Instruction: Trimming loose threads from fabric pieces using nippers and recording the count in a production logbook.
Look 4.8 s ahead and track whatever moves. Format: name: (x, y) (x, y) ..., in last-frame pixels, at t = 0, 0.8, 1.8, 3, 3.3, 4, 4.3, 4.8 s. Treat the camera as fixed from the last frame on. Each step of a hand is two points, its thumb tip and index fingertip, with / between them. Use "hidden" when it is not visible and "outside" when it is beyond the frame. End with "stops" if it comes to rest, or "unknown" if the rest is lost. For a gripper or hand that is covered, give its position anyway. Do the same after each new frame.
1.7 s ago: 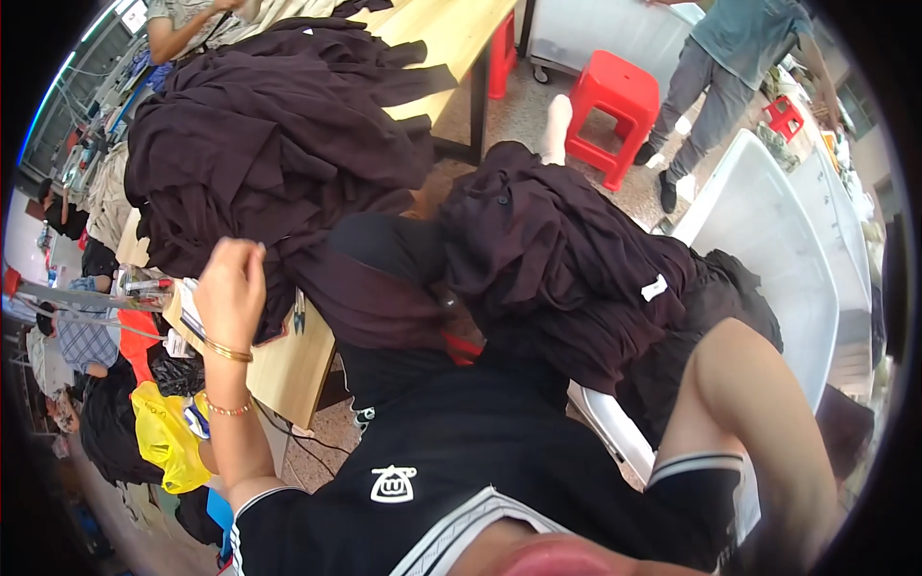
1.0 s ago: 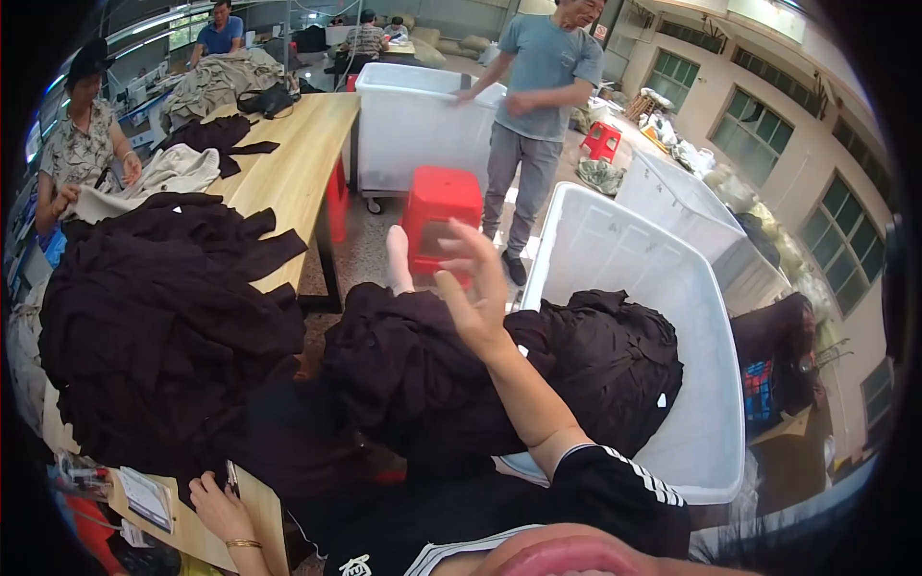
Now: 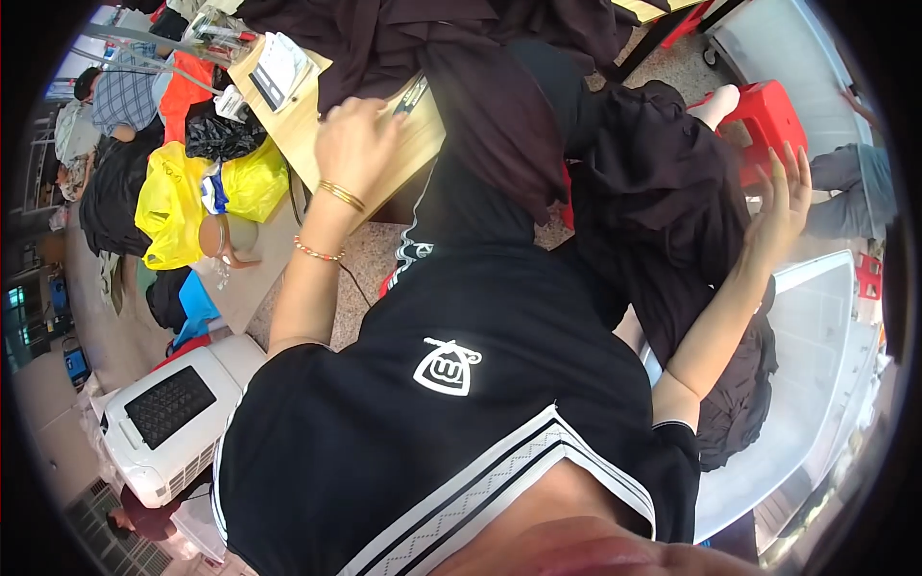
metal thread nippers: (411, 98) hidden (761, 158) (639, 219) (612, 201) (701, 243) (729, 236) (773, 223)
dark maroon garment: (663, 180) (663, 180) (663, 180) (679, 170) (677, 176) (694, 211) (730, 209) (684, 194)
left hand: (398, 118)/(381, 107) (369, 108)/(365, 109) (675, 99)/(700, 110) (672, 177)/(693, 199) (659, 156)/(673, 185) (699, 183)/(720, 200) (777, 150)/(770, 162) (735, 140)/(735, 149)
right hand: (781, 164)/(797, 152) (723, 163)/(757, 132) (757, 165)/(752, 138) (654, 209)/(682, 201) (644, 202)/(659, 178) (709, 218)/(713, 205) (802, 274)/(793, 264) (772, 218)/(768, 204)

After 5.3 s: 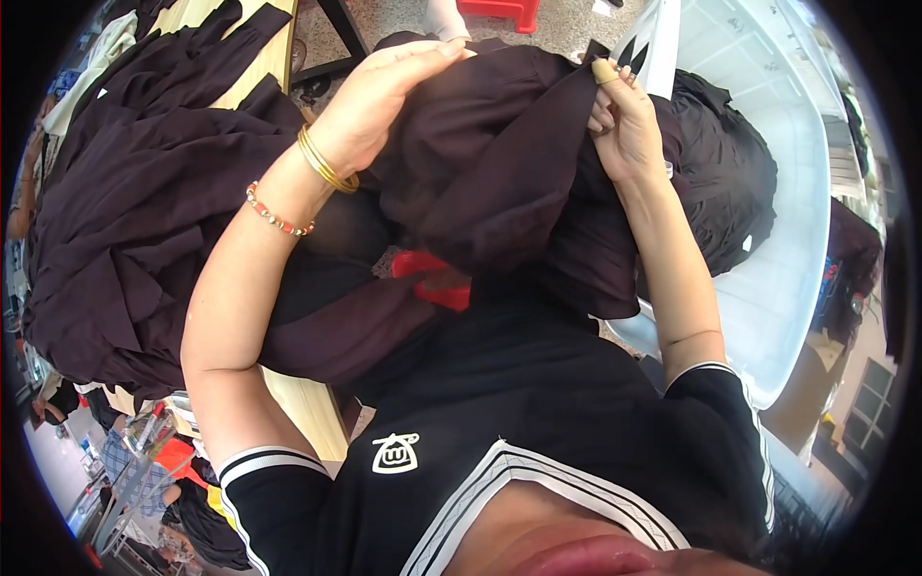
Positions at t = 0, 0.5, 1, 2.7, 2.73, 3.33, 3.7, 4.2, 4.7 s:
metal thread nippers: (630, 58) (615, 48) (526, 92) (559, 54) (549, 57) (518, 96) (509, 94) (506, 161) (712, 120)
dark maroon garment: (497, 158) (487, 162) (473, 182) (473, 148) (470, 144) (476, 171) (476, 170) (443, 147) (581, 145)
left hand: (447, 48)/(470, 57) (459, 72)/(472, 71) (479, 85)/(500, 53) (461, 65)/(466, 73) (452, 62)/(468, 64) (473, 84)/(489, 80) (472, 86)/(486, 81) (394, 32)/(405, 33) (513, 212)/(533, 63)
right hand: (602, 68)/(596, 65) (604, 62)/(589, 46) (526, 116)/(520, 69) (550, 77)/(543, 51) (546, 76)/(539, 46) (515, 111)/(512, 75) (514, 115)/(509, 82) (494, 178)/(496, 121) (660, 76)/(668, 69)

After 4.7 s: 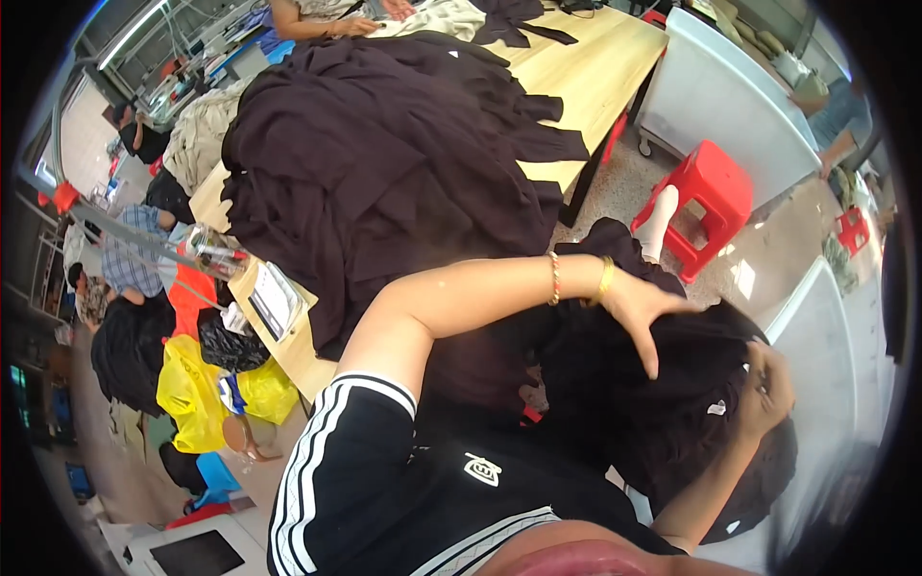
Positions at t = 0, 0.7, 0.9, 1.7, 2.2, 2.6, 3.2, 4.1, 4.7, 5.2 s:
metal thread nippers: (764, 386) (845, 388) (816, 375) (762, 341) (728, 323) (694, 283) (657, 380) (684, 310) (681, 346) (679, 355)
dark maroon garment: (677, 382) (528, 224) (413, 166) hidden hidden hidden hidden hidden hidden hidden
dark maroon garment: hidden hidden (632, 334) (624, 345) (671, 326) (650, 321) (639, 318) (643, 331) (646, 334) (636, 338)
left hand: (647, 376)/(701, 312) (307, 67)/(330, 46) (300, 38)/(318, 20) (689, 342)/(677, 324) (693, 260)/(700, 261) (654, 277)/(667, 268) (645, 258)/(653, 258) (652, 285)/(654, 280) (663, 313)/(678, 305) (668, 301)/(670, 300)
right hand: (752, 352)/(758, 350) (839, 350)/(840, 320) (805, 339)/(810, 320) (749, 315)/(745, 306) (712, 318)/(719, 295) (674, 296)/(671, 260) (667, 344)/(678, 347) (662, 304)/(671, 282) (689, 324)/(697, 317) (663, 331)/(680, 323)

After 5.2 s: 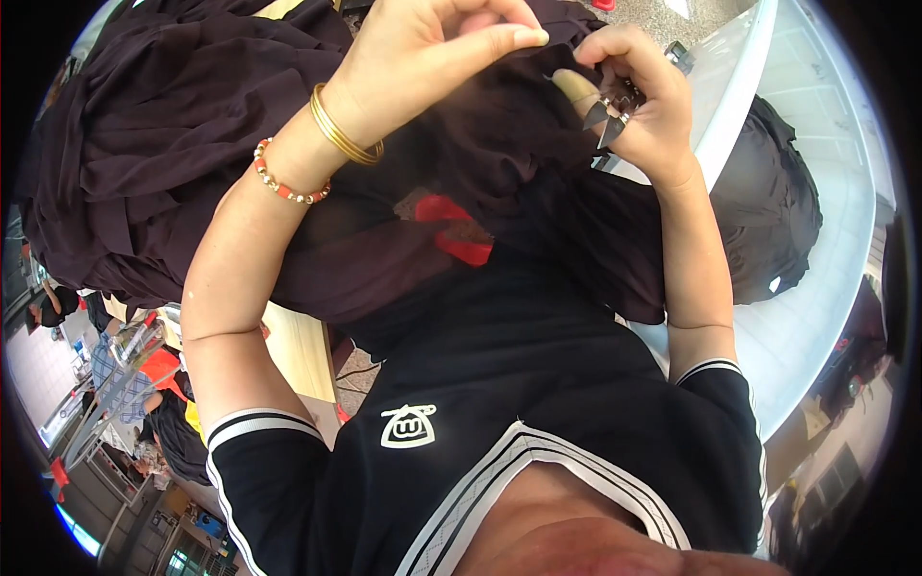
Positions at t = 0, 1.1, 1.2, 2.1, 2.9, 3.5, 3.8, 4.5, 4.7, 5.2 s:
metal thread nippers: (612, 112) (608, 93) (606, 93) (579, 38) (548, 63) (598, 27) (622, 23) (582, 20) stops
dark maroon garment: (504, 122) (511, 125) (512, 126) (520, 115) (517, 111) (514, 108) (535, 84) (510, 82) (507, 85) (501, 85)
right hand: (564, 82)/(585, 60) (566, 85)/(573, 58) (568, 82)/(573, 56) (594, 41)/(553, 43) (566, 78)/(546, 64) (600, 25)/(562, 15) (623, 24)/outside (585, 41)/outside (588, 43)/outside (577, 37)/outside

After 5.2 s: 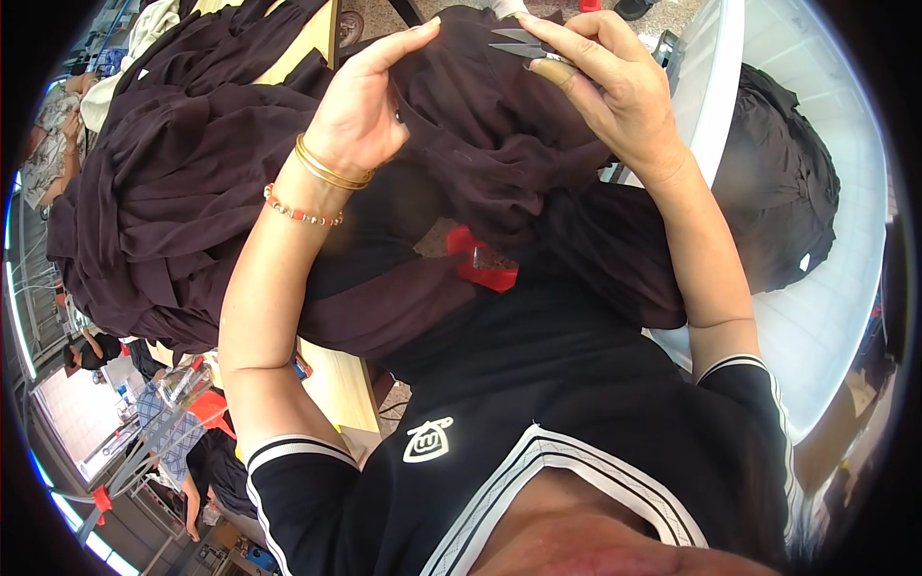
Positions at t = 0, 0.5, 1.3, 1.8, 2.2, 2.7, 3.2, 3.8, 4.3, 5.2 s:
metal thread nippers: (530, 46) (558, 33) (527, 57) (575, 44) (599, 37) outside (547, 67) (526, 77) (579, 61) hidden
dark maroon garment: (483, 122) (499, 114) (518, 130) (534, 125) (528, 120) (537, 105) (525, 143) (518, 134) (510, 101) (513, 1)
left hand: (418, 32)/(448, 27) (419, 34)/(450, 27) (464, 70)/(491, 51) (497, 75)/(517, 57) (505, 92)/(517, 60) (498, 76)/(490, 83) (488, 81)/(492, 91) (495, 97)/(511, 100) (431, 39)/(448, 19) (257, 52)/outside
right hand: (537, 62)/(521, 15) (556, 53)/(537, 12) (537, 81)/(516, 36) (555, 79)/(539, 29) (572, 45)/(571, 48) (617, 6)/(619, 14) (552, 86)/(532, 45) (545, 95)/(524, 63) (542, 94)/(546, 46) unknown

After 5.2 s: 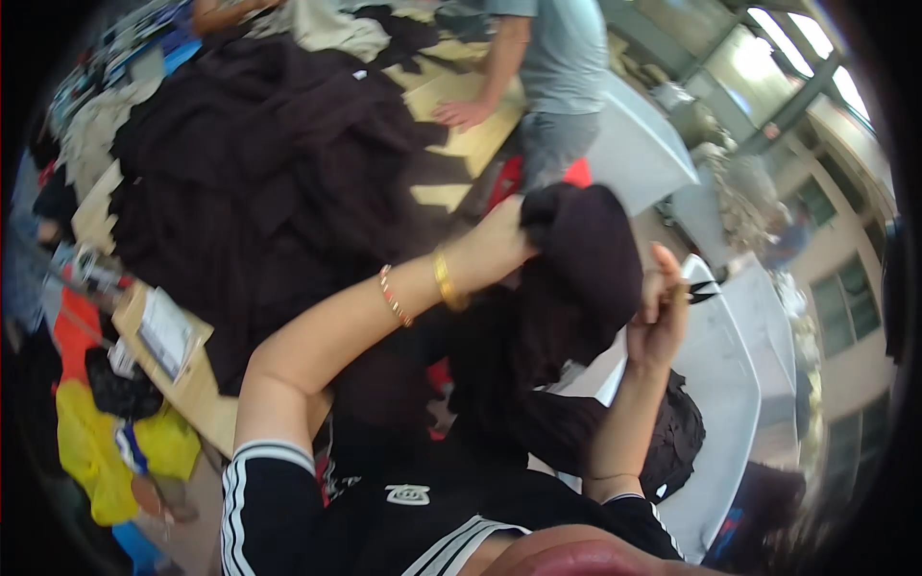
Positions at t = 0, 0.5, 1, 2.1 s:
metal thread nippers: (697, 292) hidden hidden (581, 298)
dark maroon garment: (569, 274) (440, 227) (315, 190) hidden
right hand: (679, 278)/(650, 249) (617, 278)/(610, 268) (599, 285)/(593, 286) (572, 314)/(580, 321)

